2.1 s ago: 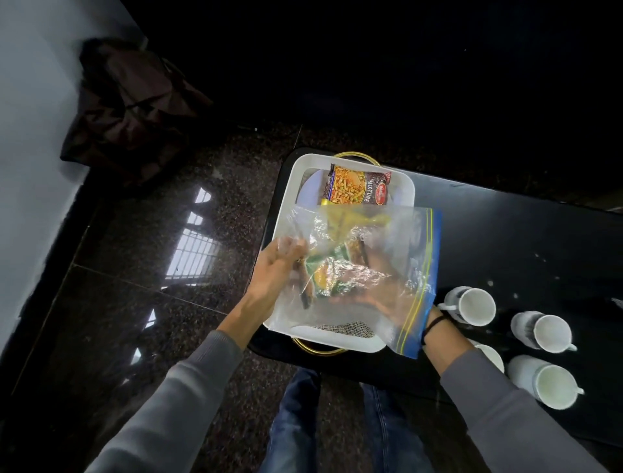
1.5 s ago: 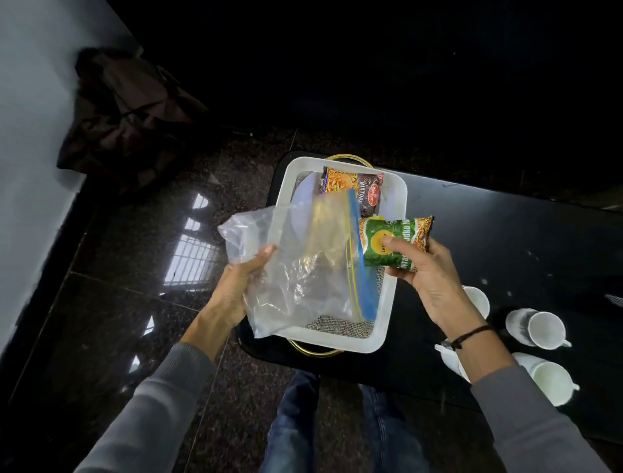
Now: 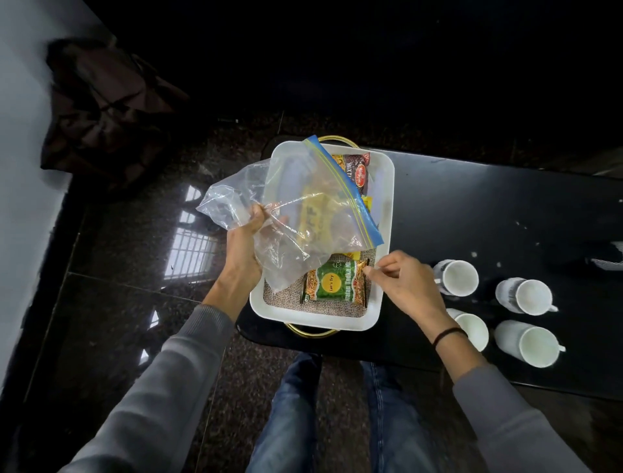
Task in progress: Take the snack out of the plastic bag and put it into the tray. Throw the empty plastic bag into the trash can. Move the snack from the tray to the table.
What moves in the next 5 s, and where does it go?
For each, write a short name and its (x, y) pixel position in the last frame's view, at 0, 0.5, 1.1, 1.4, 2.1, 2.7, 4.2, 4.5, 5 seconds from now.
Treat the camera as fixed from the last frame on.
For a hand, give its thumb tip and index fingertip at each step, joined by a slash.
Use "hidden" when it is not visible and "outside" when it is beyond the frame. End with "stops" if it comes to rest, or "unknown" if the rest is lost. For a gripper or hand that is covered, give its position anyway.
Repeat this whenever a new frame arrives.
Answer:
clear zip plastic bag: (294, 213) (349, 238) (409, 295) (473, 268) (523, 293) outside outside stops
left hand: (268, 213)/(272, 210) (329, 213)/(338, 230) (440, 276)/(442, 241) outside/(582, 241) outside outside outside outside outside
right hand: (364, 268)/(376, 268) (395, 210)/(398, 207) (417, 303)/(438, 228) (567, 266)/(570, 250) outside outside outside outside outside

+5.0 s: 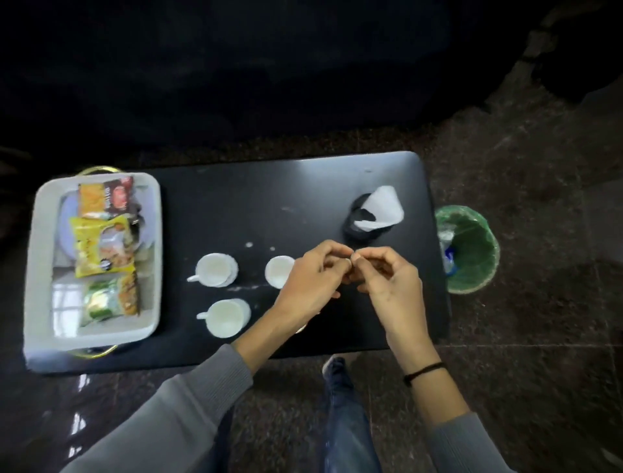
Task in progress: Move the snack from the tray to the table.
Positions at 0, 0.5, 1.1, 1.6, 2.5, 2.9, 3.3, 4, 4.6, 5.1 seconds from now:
yellow soya chunks packet: (103, 246) (103, 246) (106, 249) (86, 243) (147, 216) (194, 215) (210, 200) stops
brown mixture snack packet: (106, 198) (106, 198) (106, 198) (106, 198) (106, 198) (106, 198) (106, 198) (106, 198) (106, 201) (88, 192)
left hand: (346, 262)/(356, 258) (118, 264)/(130, 258) (72, 240)/(75, 254) (30, 223)/(58, 235) (112, 204)/(117, 210) (178, 213)/(176, 206) (190, 211)/(179, 195) (167, 222)/(172, 206) (96, 194)/(90, 204) (77, 200)/(67, 183)
right hand: (358, 258)/(355, 256) (123, 255)/(121, 256) (121, 234)/(128, 236) (110, 213)/(108, 233) (138, 207)/(152, 206) (194, 210)/(210, 205) (223, 193)/(237, 192) (187, 212)/(188, 210) (98, 194)/(126, 192) (95, 213)/(122, 195)

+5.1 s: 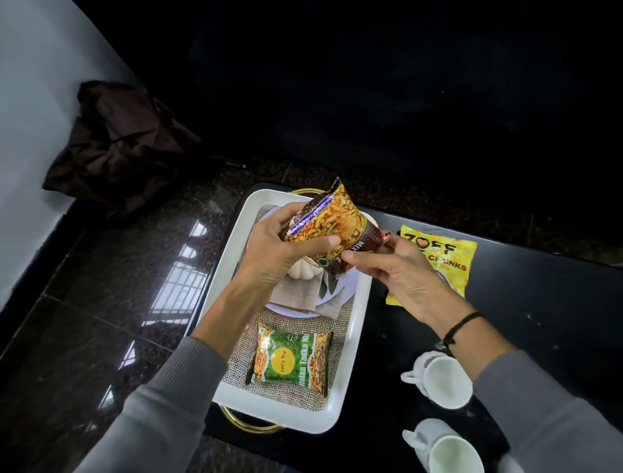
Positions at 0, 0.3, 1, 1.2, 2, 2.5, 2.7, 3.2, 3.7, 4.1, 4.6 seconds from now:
green snack packet: (290, 359) (290, 359) (290, 359) (290, 359) (290, 359) (290, 359) (290, 359) (294, 328) (369, 282) (506, 304) (609, 311)
brown mixture snack packet: (334, 229) (372, 247) (531, 299) (536, 301) (508, 289) stops
left hand: (335, 242)/(324, 214) (374, 223)/(367, 224) (538, 314)/(508, 285) (535, 318)/(511, 295) (503, 301)/(512, 273) (358, 312)/(363, 285) (294, 332)/(271, 302) (274, 319)/(274, 312) (373, 299)/(365, 271) (513, 291)/(492, 300) (617, 307)/(607, 301)
right hand: (346, 263)/(352, 239) (393, 262)/(392, 250) (542, 280)/(524, 283) (546, 283)/(539, 285) (513, 290)/(523, 282) (370, 294)/(382, 287) (299, 333)/(324, 314) (296, 324)/(311, 310) (368, 319)/(371, 284) (515, 297)/(488, 300) outside/(611, 315)

